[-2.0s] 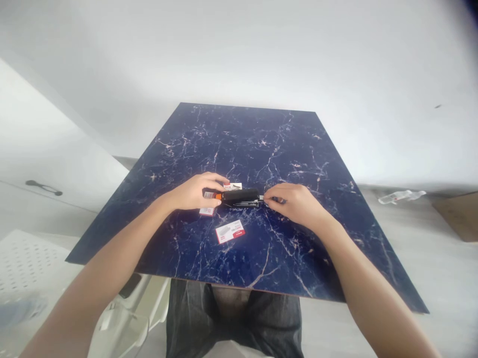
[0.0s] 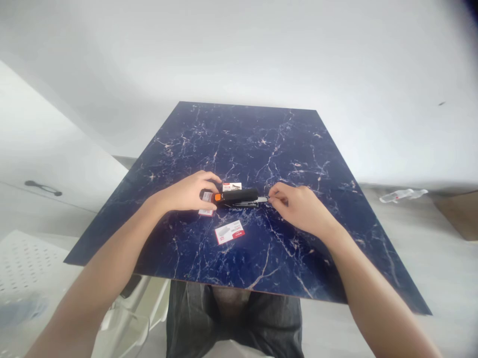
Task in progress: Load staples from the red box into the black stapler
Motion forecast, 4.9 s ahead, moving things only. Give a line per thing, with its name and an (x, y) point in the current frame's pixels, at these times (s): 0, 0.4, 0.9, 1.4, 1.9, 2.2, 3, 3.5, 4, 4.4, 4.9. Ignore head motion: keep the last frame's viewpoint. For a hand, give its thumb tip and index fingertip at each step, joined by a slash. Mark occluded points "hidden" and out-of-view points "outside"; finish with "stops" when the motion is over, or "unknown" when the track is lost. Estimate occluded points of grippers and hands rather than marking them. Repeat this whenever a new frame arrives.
black stapler with orange button: (238, 197) (237, 197) (237, 195) (250, 196) (253, 199) stops
red and white staple box: (229, 232) (229, 232) (229, 232) (229, 232) (232, 209) (238, 214) (332, 197) stops
red and white staple box: (206, 205) (206, 205) (206, 205) hidden hidden hidden (235, 215) stops
left hand: (216, 207)/(218, 198) (217, 207)/(219, 201) (222, 212)/(220, 205) (234, 226)/(237, 218) (234, 221)/(233, 207) (236, 226)/(241, 213) (232, 225)/(237, 213) (236, 225)/(238, 210) (236, 221)/(237, 205) (221, 191)/(234, 185) (226, 196)/(238, 192)
right hand: (277, 198)/(272, 199) (268, 205)/(263, 199) (261, 210)/(258, 201) (249, 200)/(258, 180) (251, 204)/(256, 179) stops

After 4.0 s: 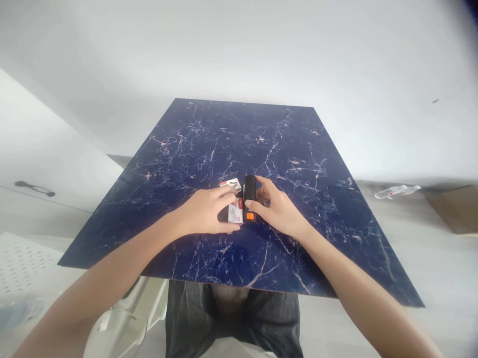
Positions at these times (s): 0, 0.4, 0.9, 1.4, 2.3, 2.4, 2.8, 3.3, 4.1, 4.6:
black stapler with orange button: (250, 198) (250, 198) (251, 198) (251, 198) (251, 195) (252, 195) (276, 183) (301, 181) (348, 177) (348, 177)
red and white staple box: (236, 211) (236, 210) (236, 210) (236, 210) (236, 210) (237, 210) (263, 196) (327, 183) stops
small white box with picture: (231, 185) (232, 187) (237, 188) (237, 188) (237, 188) (238, 188) (264, 177) (329, 167) (326, 169) (326, 169)
left hand: (235, 219)/(236, 203) (218, 189)/(232, 184) (224, 194)/(236, 191) (226, 229)/(241, 193) (229, 227)/(239, 193) (230, 228)/(239, 192) (257, 211)/(264, 174) (321, 196)/(329, 159) (250, 210)/(249, 182) (251, 213)/(251, 185)
right hand: (248, 201)/(252, 178) (248, 202)/(252, 178) (248, 202)/(253, 177) (248, 202)/(252, 177) (248, 209)/(251, 179) (249, 208)/(251, 179) (274, 190)/(278, 167) unknown

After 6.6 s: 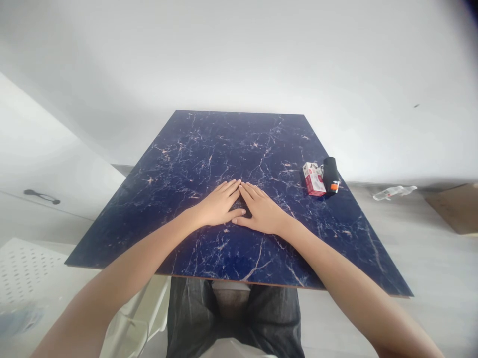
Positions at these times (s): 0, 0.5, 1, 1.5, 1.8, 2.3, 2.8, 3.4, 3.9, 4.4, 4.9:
black stapler with orange button: (332, 175) (332, 175) (332, 175) (326, 169) (268, 164) (173, 168) stops
red and white staple box: (316, 184) (316, 184) (316, 184) (310, 182) (255, 174) (161, 175) (159, 173) hidden hidden hidden hidden
small white box with picture: (311, 169) (311, 169) (311, 169) (308, 168) (256, 160) (167, 160) stops
left hand: (246, 212)/(245, 187) (242, 202)/(245, 181) (241, 207)/(246, 191) (236, 189)/(236, 168) (227, 185)/(230, 164) (160, 156)/(167, 147) (170, 183)/(172, 164) (175, 175)/(174, 169) (175, 175)/(169, 175) (176, 175)/(166, 177) (176, 180)/(169, 177)
right hand: (233, 221)/(236, 185) (236, 214)/(239, 179) (241, 209)/(239, 188) (314, 171)/(325, 169) (261, 167)/(267, 168) (177, 168)/(181, 170) (188, 167)/(178, 163) (197, 157)/(189, 156) (197, 158)/(189, 162) (202, 147)/(198, 145) (201, 168)/(196, 165)

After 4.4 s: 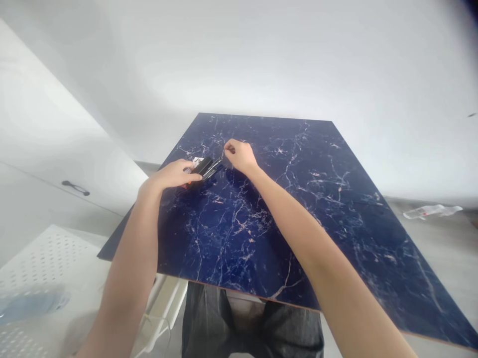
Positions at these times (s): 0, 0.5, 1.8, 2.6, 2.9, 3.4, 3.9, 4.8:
black stapler with orange button: (201, 171) (202, 170) (201, 171) (202, 175) (202, 175) (202, 175) (202, 175) (213, 182)
left hand: (202, 178)/(192, 179) (202, 183)/(195, 179) (200, 181)/(197, 176) (189, 179)/(190, 175) (187, 173)/(183, 170) (185, 178)/(182, 177) (187, 177)/(184, 173) (223, 180)/(228, 173)
right hand: (228, 150)/(223, 148) (225, 171)/(221, 169) (229, 172)/(223, 157) (277, 205)/(267, 197) (273, 212)/(261, 207) (274, 213)/(262, 209) (273, 213)/(260, 208) (273, 213)/(260, 205)

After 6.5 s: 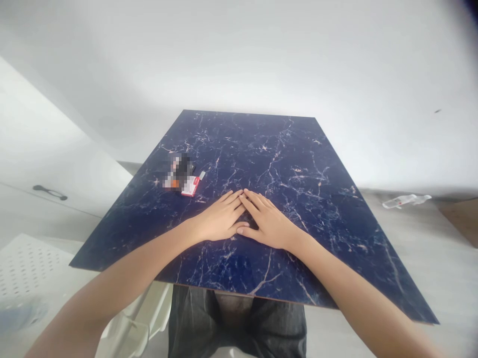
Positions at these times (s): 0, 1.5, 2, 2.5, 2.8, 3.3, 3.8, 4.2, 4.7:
black stapler with orange button: (180, 172) (183, 173) (186, 172) (199, 184) (218, 205) (220, 206) (223, 207) (228, 210) (237, 202)
red and white staple box: (190, 186) (190, 186) (194, 187) (207, 197) (222, 220) (230, 226) stops
small white box with picture: (175, 164) hidden hidden (208, 167) (229, 186) (232, 190) (239, 189) stops
left hand: (247, 223)/(252, 203) (181, 153)/(183, 149) (188, 160)/(191, 156) (206, 172)/(210, 163) (227, 195)/(235, 178) (230, 205)/(238, 187) (233, 213)/(241, 187) (216, 220)/(229, 211) (224, 211)/(234, 199)

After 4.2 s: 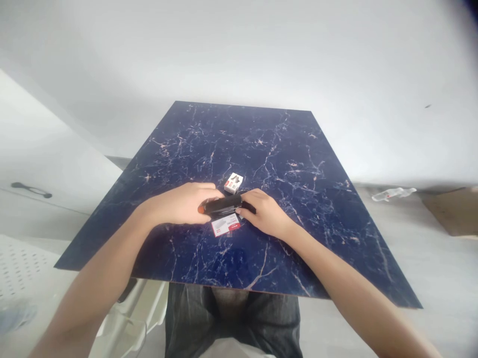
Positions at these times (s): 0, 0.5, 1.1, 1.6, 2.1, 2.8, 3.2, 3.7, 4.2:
black stapler with orange button: (223, 206) (232, 198) (231, 193) (230, 193) (231, 193) (230, 192) (247, 190) (252, 192) (253, 197)
red and white staple box: (226, 225) (226, 225) (226, 225) (226, 225) (226, 225) (226, 225) (226, 225) (227, 222) (235, 210)
silver strip of staples: (196, 170) (196, 170) (247, 212) (255, 194) (257, 194) hidden hidden hidden hidden
left hand: (211, 216)/(225, 208) (219, 207)/(229, 195) (217, 200)/(228, 188) (218, 201)/(228, 190) (217, 202)/(228, 188) (216, 204)/(226, 190) (236, 213)/(242, 192) (222, 234)/(238, 223) (239, 228)/(247, 203)
right hand: (239, 208)/(238, 207) (264, 199)/(261, 197) (252, 212)/(248, 217) (260, 196)/(255, 197) (271, 188)/(265, 188) (253, 212)/(248, 203) (250, 197)/(254, 195) (251, 196)/(260, 195) (249, 200)/(260, 200)

